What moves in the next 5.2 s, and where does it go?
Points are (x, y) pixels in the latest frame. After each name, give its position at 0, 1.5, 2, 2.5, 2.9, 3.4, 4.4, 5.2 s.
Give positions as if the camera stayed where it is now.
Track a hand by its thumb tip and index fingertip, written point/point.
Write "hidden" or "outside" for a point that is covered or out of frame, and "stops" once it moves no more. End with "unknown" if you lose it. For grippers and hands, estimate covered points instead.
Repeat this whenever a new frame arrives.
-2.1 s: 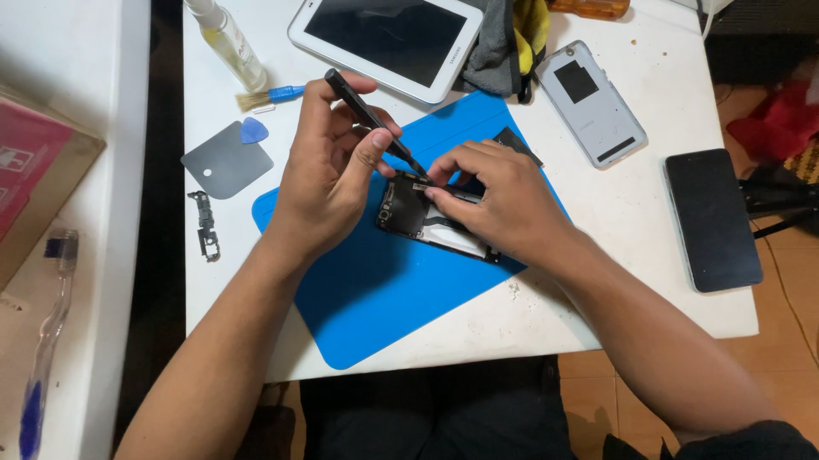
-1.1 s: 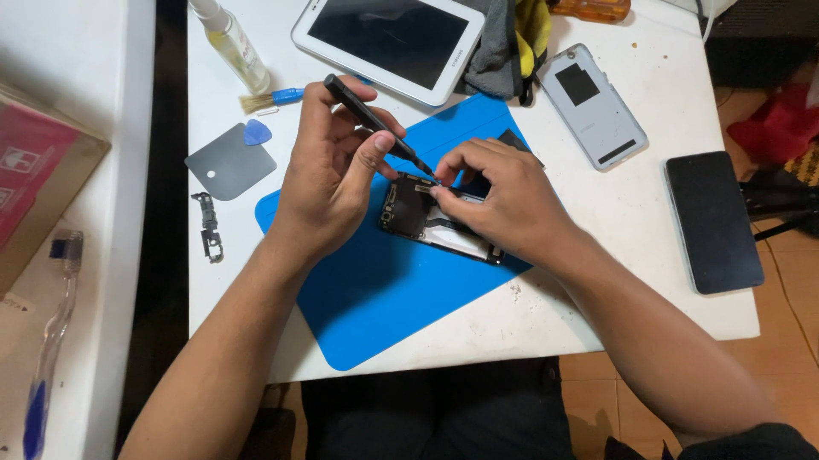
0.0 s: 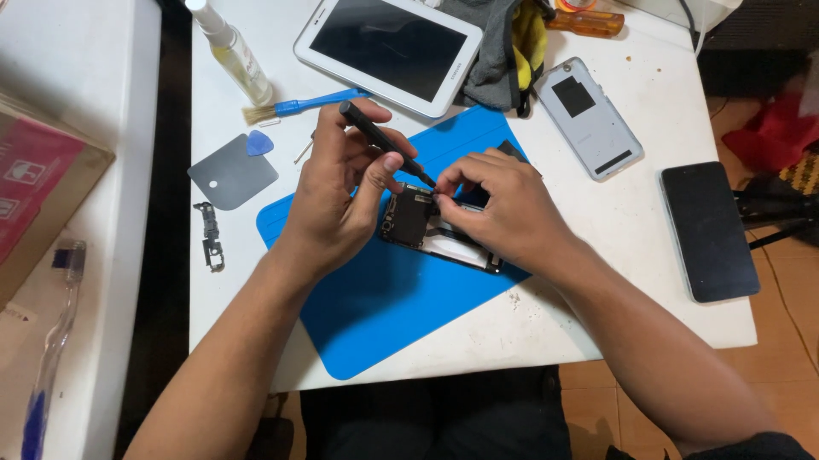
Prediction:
black precision screwdriver: (389, 146) (390, 150) (390, 151) (392, 152) (390, 150) (392, 151) (362, 134) (394, 173)
left hand: (398, 157)/(387, 124) (398, 162)/(394, 120) (401, 164)/(396, 121) (399, 168)/(397, 123) (398, 167)/(396, 119) (399, 167)/(397, 121) (369, 140)/(342, 114) (395, 181)/(431, 152)
right hand: (441, 199)/(440, 196) (444, 201)/(443, 199) (443, 200)/(446, 199) (444, 204)/(446, 200) (445, 199)/(446, 197) (442, 202)/(445, 201) (453, 167)/(451, 161) (474, 148)/(471, 144)

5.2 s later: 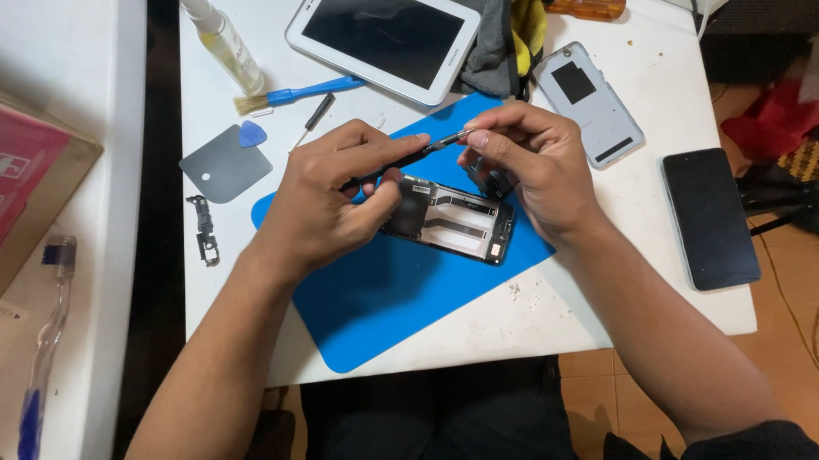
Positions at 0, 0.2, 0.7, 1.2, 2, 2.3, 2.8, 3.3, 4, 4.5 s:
black precision screwdriver: (390, 164) (391, 163) (378, 161) (384, 159) (398, 176) (391, 148) (372, 146) (383, 152) (395, 146) (415, 165)
left hand: (391, 172)/(428, 141) (391, 175)/(428, 140) (385, 171)/(414, 149) (395, 174)/(416, 144) (419, 196)/(415, 143) (415, 162)/(383, 117) (389, 148)/(378, 97) (401, 160)/(395, 99) (407, 164)/(380, 86) (433, 178)/(434, 138)
right hand: (472, 137)/(469, 132) (476, 135)/(471, 128) (463, 149)/(459, 142) (450, 157)/(445, 141) (437, 180)/(431, 167) (424, 196)/(425, 155) (435, 197)/(421, 173) (431, 200)/(421, 186) stops

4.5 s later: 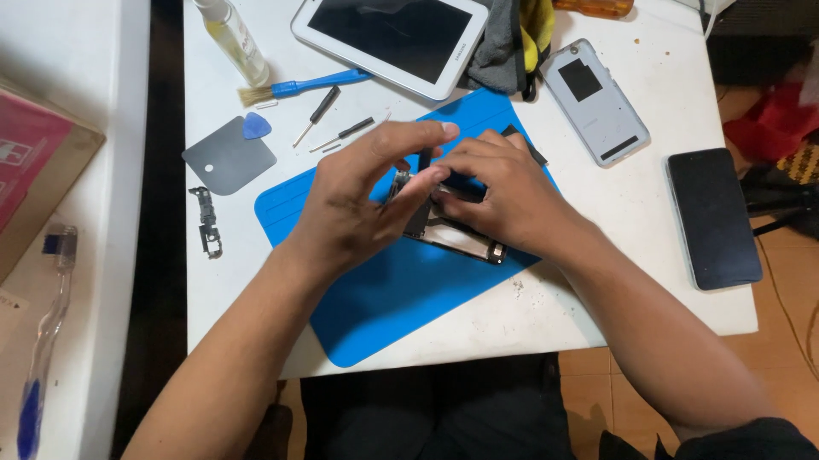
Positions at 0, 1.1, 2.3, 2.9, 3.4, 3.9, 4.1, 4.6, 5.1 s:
black precision screwdriver: (425, 158) (417, 162) (411, 149) (406, 154) (370, 121) (331, 101) (343, 108) hidden hidden
opened smartphone body: (443, 221) (443, 221) (443, 221) (443, 221) (443, 221) (446, 221) (468, 157) (447, 179) (444, 182)
left hand: (442, 173)/(446, 131) (444, 179)/(443, 133) (419, 156)/(413, 123) (437, 165)/(423, 125) (395, 139)/(368, 93) (350, 127)/(377, 107) (371, 111)/(390, 110) (420, 145)/(430, 153) (415, 142)/(428, 149)
right hand: (437, 199)/(428, 181) (428, 184)/(425, 165) (438, 172)/(429, 164) (450, 153)/(433, 140) (459, 223)/(455, 173) (441, 263)/(450, 195) (435, 203)/(470, 113) (451, 157)/(434, 143) (463, 153)/(440, 124)

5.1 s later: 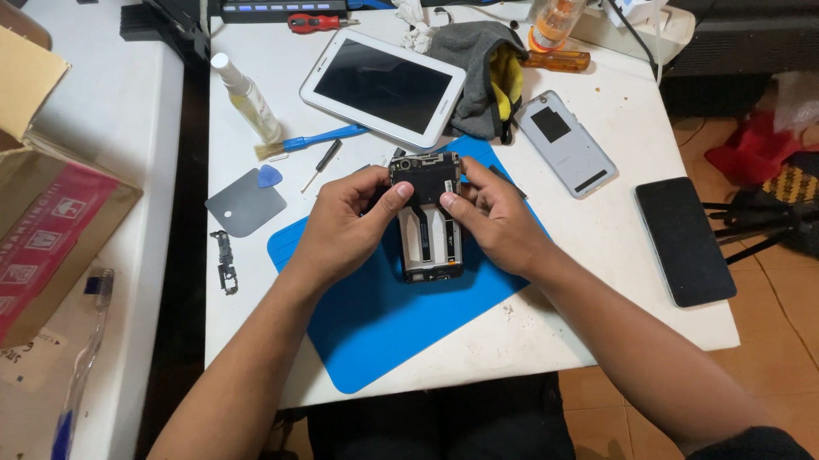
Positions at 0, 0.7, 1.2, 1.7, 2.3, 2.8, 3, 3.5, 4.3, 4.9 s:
opened smartphone body: (427, 217) (428, 265) (422, 264) stops
black phone battery: (502, 185) (486, 199) (498, 190) (416, 231) (415, 212) (430, 210) (437, 209) (447, 261) (437, 278) (437, 270)
left hand: (404, 184)/(415, 189) (393, 204)/(402, 197) (375, 209)/(388, 188) (407, 225)/(421, 188) (404, 220)/(402, 173) (403, 218)/(406, 181) (407, 212)/(409, 180) (381, 205)/(388, 193) (358, 190)/(367, 175) (408, 244)/(415, 238)
right hand: (445, 191)/(425, 168) (477, 168)/(468, 148) (470, 190)/(475, 171) (440, 209)/(437, 201) (440, 212)/(434, 179) (449, 193)/(435, 164) (453, 191)/(435, 166) (468, 251)/(451, 223) (447, 254)/(450, 249) (465, 306)/(447, 242)

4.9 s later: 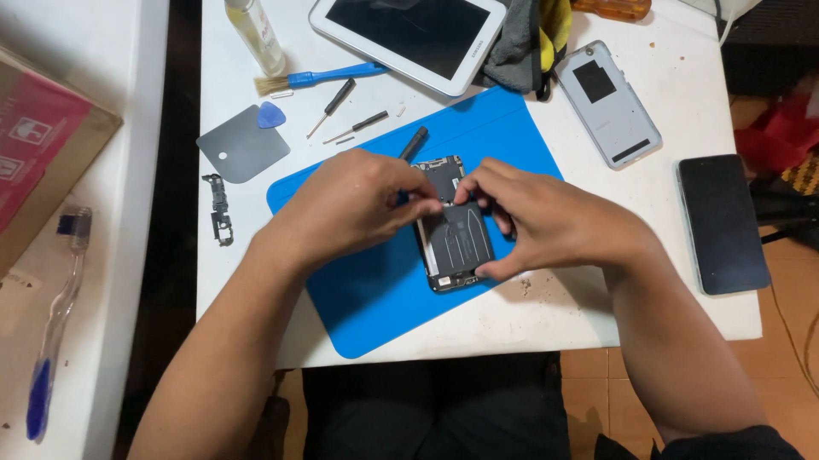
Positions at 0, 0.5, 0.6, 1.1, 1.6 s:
black phone battery: (458, 238) (458, 181) (467, 174) (443, 145) (450, 212)
left hand: (428, 206)/(435, 200) (444, 234)/(454, 181) (454, 232)/(468, 166) (415, 146)/(427, 100) (446, 198)/(454, 181)
right hand: (484, 278)/(469, 206) (454, 212)/(456, 154) (456, 207)/(463, 147) (489, 150)/(489, 113) (466, 209)/(486, 226)

